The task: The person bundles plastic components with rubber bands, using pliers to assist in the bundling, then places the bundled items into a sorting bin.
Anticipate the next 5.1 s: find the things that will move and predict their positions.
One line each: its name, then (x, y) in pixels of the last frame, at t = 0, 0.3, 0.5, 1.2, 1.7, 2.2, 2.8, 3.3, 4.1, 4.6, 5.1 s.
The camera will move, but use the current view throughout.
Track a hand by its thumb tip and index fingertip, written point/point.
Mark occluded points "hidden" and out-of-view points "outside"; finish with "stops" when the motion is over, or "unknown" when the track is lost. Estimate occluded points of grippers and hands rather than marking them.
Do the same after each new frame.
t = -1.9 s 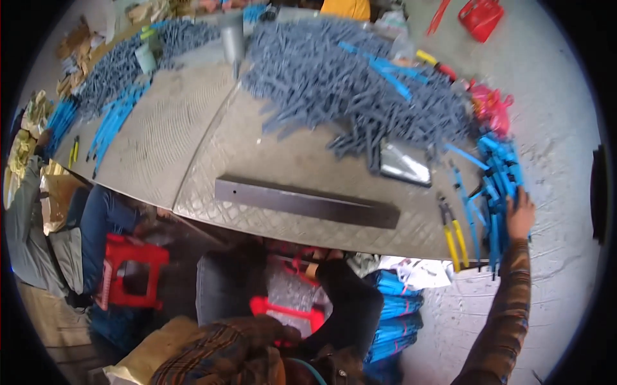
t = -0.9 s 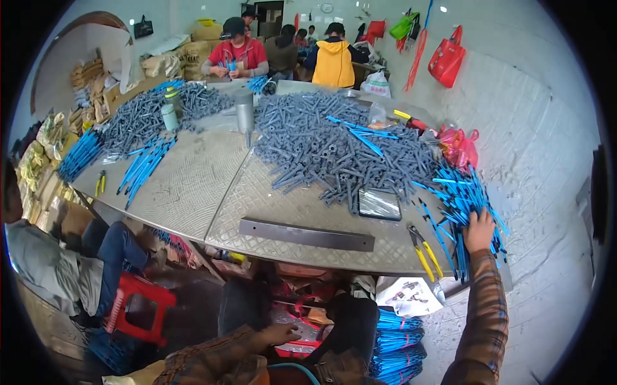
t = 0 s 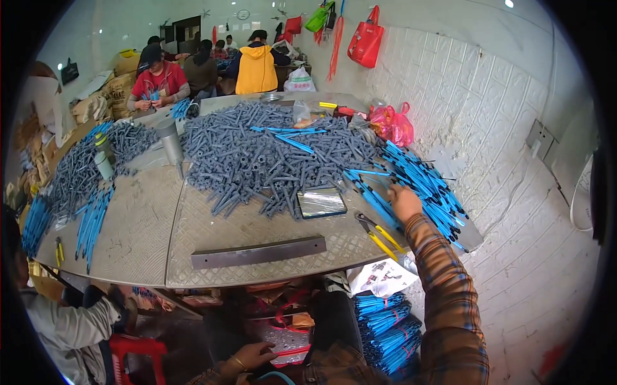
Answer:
bunch of blue plastic rods with black tips: hidden (387, 205) (392, 188) (284, 255) (252, 297) (254, 303) (219, 258) (252, 291) (277, 254) (291, 263) (284, 289)
left hand: (276, 356)/(273, 346) (280, 355)/(277, 346) (276, 350)/(273, 342) (259, 248)/(257, 233) (229, 297)/(244, 298) (256, 312)/(272, 307) (227, 250)/(230, 232) (234, 297)/(240, 290) (288, 251)/(284, 238) (290, 252)/(287, 247) (280, 291)/(293, 292)
right hand: (390, 194)/(397, 189) (384, 210)/(393, 205) (390, 202)/(400, 199) (336, 284)/(334, 276) (373, 228)/(373, 228) (385, 217)/(389, 218) (376, 263)/(371, 267) (379, 248)/(380, 241) (367, 273)/(372, 268) (368, 280)/(370, 274) (443, 197)/(447, 197)

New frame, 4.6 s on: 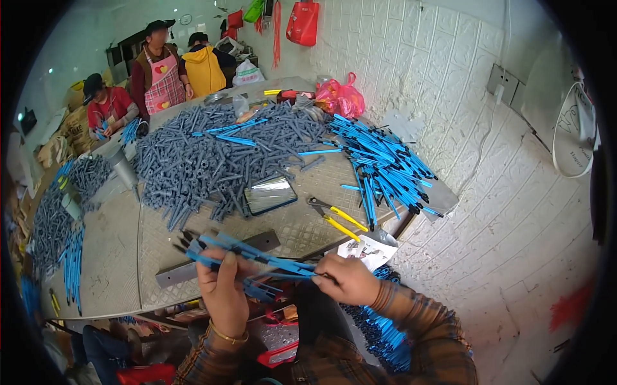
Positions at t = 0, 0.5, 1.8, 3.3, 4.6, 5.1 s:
bunch of blue plastic rods with black tips: (236, 268) (229, 297) (245, 277) (235, 304) (236, 318) (218, 317)
left hand: (229, 257)/(226, 254) (225, 300)/(239, 298) (235, 274)/(243, 261) (235, 317)/(249, 317) (244, 334)/(256, 315) (224, 321)/(231, 305)
right hand: (328, 269)/(328, 263) (405, 163)/(410, 161) (330, 295)/(319, 302) (387, 150)/(391, 149) (375, 147)/(383, 146) (396, 146)/(408, 155)

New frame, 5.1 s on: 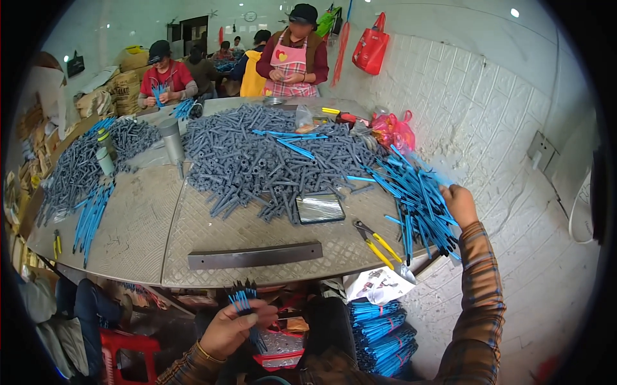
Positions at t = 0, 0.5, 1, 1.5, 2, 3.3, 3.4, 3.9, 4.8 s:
bunch of blue plastic rods with black tips: (247, 310) (263, 289) (281, 278) (293, 271) (287, 254) (229, 275) (222, 276) (188, 264) (211, 266)
left hand: (253, 316)/(263, 301) (270, 280)/(272, 267) (287, 268)/(289, 255) (300, 260)/(302, 247) (301, 240)/(296, 227) (239, 248)/(235, 238) (229, 247)/(223, 237) (203, 243)/(190, 241) (195, 263)/(195, 249)
right hand: (439, 189)/(447, 199) (408, 194)/(414, 210) (411, 152)/(417, 166) (421, 153)/(436, 161) (415, 178)/(428, 188) (317, 262)/(310, 262) (311, 271)/(306, 271) (315, 280)/(315, 272) (304, 287)/(301, 282)

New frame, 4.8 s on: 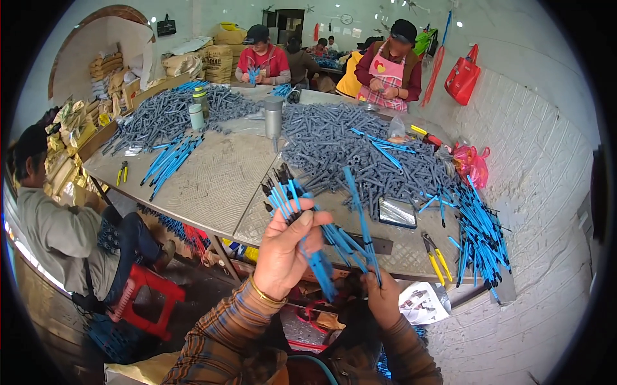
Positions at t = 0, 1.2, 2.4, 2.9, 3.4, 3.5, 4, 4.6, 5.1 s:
bunch of blue plastic rods with black tips: (304, 229) (323, 249) (305, 226) (285, 240) (232, 238) (222, 238) (233, 255) (305, 258) (316, 251)
left hand: (303, 218)/(308, 205) (300, 218)/(301, 213) (308, 222)/(315, 203) (297, 225)/(299, 220) (232, 226)/(238, 222) (224, 229)/(230, 224) (220, 246)/(227, 236) (322, 249)/(317, 242) (329, 243)/(330, 240)
right hand: (371, 275)/(368, 271) (354, 303)/(360, 287) (446, 275)/(435, 279) (359, 297)/(355, 293) (303, 280)/(302, 286) (292, 281)/(289, 283) (291, 295)/(284, 289) (331, 312)/(326, 297) (339, 306)/(341, 289)

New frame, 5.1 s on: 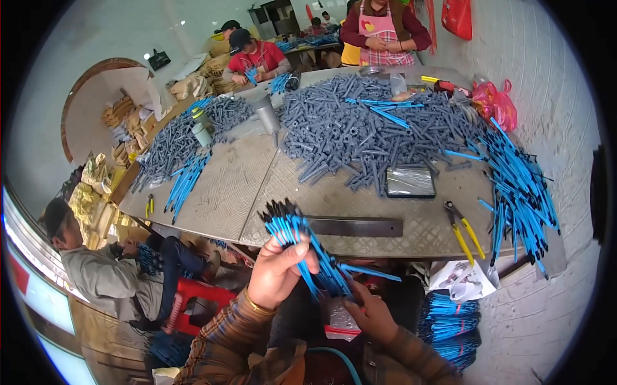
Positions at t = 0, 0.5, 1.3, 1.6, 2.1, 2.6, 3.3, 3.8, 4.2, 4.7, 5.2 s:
bunch of blue plastic rods with black tips: (307, 252) (267, 286) (248, 325) (270, 312) (314, 264) (308, 256) stops
left hand: (301, 247)/(303, 243) (262, 301)/(270, 297) (240, 335)/(275, 337) (243, 335)/(273, 337) (318, 283)/(329, 273) (314, 273)/(324, 263) (318, 256)/(323, 247) (314, 261)/(319, 253) (318, 255)/(323, 247) (318, 258)/(325, 250) (319, 261)/(326, 251)
right hand: (350, 304)/(354, 284) (318, 304)/(313, 254) (299, 328)/(290, 278) (307, 316)/(288, 276) (406, 182)/(406, 181) (411, 187)/(414, 183) (380, 177)/(380, 174) (385, 173)/(383, 168) (375, 196)/(373, 193) (338, 240)/(329, 229) (339, 243)/(328, 231)

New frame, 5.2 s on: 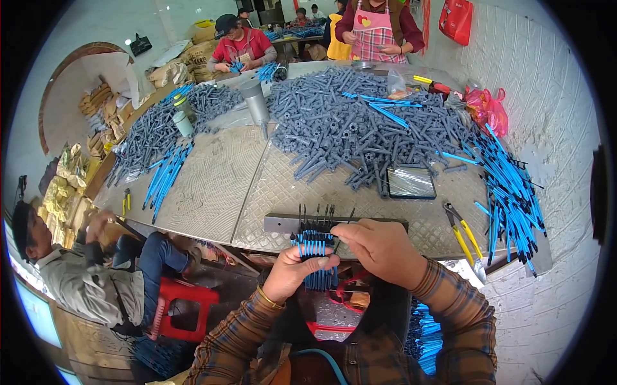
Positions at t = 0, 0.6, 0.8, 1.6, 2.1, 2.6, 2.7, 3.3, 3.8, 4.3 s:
left hand: (324, 261)/(329, 250) (325, 264)/(333, 251) (322, 259)/(333, 251) (318, 259)/(333, 254) (323, 266)/(334, 260) (330, 269)/(336, 263) (328, 268)/(336, 263) (327, 264)/(336, 261) stops
right hand: (351, 243)/(341, 230) (348, 248)/(340, 239) (341, 251)/(336, 240) (339, 252)/(327, 241) (328, 257)/(316, 247) (320, 256)/(316, 246) (333, 239)/(329, 226) (394, 183)/(397, 181) (400, 187)/(399, 183) (367, 238)/(358, 228)

